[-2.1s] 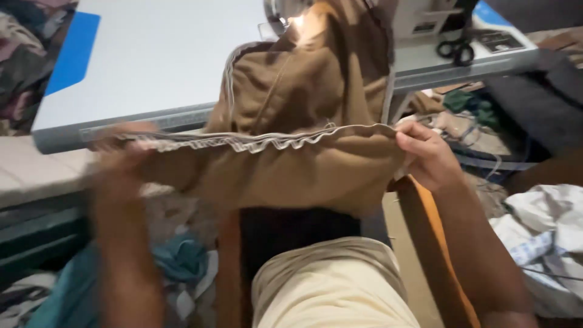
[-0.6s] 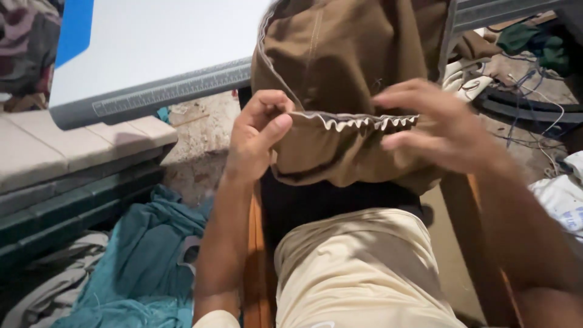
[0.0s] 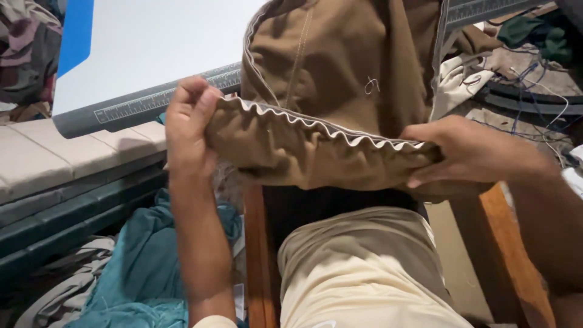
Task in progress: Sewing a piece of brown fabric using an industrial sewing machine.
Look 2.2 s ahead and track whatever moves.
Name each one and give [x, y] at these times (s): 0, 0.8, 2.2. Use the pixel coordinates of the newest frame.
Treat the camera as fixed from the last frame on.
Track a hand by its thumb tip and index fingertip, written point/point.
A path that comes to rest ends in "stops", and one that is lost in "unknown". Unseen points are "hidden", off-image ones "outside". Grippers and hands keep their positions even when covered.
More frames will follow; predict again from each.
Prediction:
brown fabric piece with gathered edge: [337, 100] [341, 116] [347, 131]
left hand: [210, 93]/[203, 84] outside [237, 257]/[214, 251]
right hand: [403, 184]/[404, 151] [434, 154]/[424, 124] [444, 154]/[435, 118]

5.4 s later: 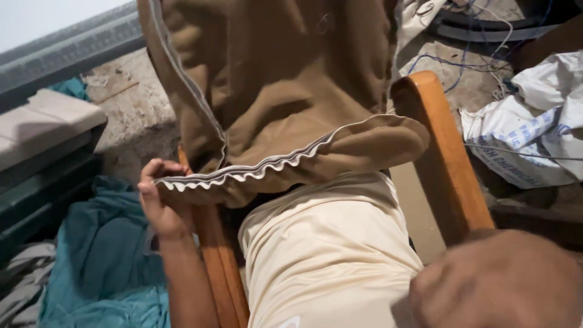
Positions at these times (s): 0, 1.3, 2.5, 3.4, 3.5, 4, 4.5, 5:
brown fabric piece with gathered edge: [282, 100] [300, 147] [256, 122] [287, 121] [286, 117] [273, 128] [265, 125] [261, 122]
loose white thread scrap: [323, 23] [323, 23] [323, 23] [340, 28] [348, 21] hidden hidden hidden
left hand: [147, 186]/[159, 161] [157, 207]/[151, 194] [64, 201]/[85, 197] [201, 187]/[183, 175] [196, 189]/[177, 177] [184, 193]/[164, 182] [180, 180]/[181, 173] [180, 178]/[182, 168]
right hand: [479, 245]/[456, 225] [462, 215]/[443, 210] [416, 139]/[423, 116] [343, 32]/[341, 20] [367, 22]/[370, 14] [542, 87]/[572, 49] [455, 103]/[463, 88] [368, 183]/[367, 179]

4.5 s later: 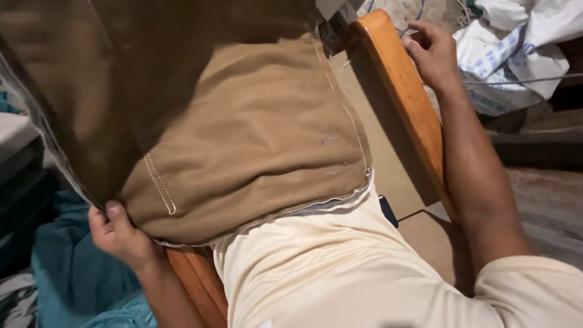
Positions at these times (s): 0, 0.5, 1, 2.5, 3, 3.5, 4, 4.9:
brown fabric piece with gathered edge: [200, 114] [195, 111] [211, 112] [156, 23] outside [153, 3] outside [181, 35]
left hand: [113, 202]/[113, 193] [113, 199]/[113, 187] [118, 203]/[119, 198] [23, 177]/outside outside outside outside [18, 111]/[11, 116]
right hand: [405, 42]/[410, 23] [324, 157]/[322, 153] [438, 57]/outside [323, 14]/outside outside outside [97, 103]/[101, 92] [251, 50]/[261, 53]

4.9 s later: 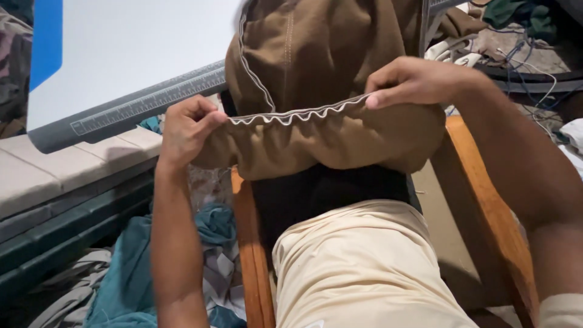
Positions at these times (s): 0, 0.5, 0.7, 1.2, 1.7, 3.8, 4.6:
brown fabric piece with gathered edge: [328, 91] [324, 81] [326, 82] [330, 109] [297, 111] [328, 57] [309, 158]
left hand: [223, 114]/[216, 116] [214, 107]/[214, 115] [241, 133]/[238, 123] [268, 66]/[240, 36] [388, 81]/[344, 14] unknown
right hand: [370, 106]/[372, 110] [374, 86]/[375, 95] [388, 11]/outside [418, 68]/[424, 53] [292, 267]/[279, 253] outside outside/[446, 4]

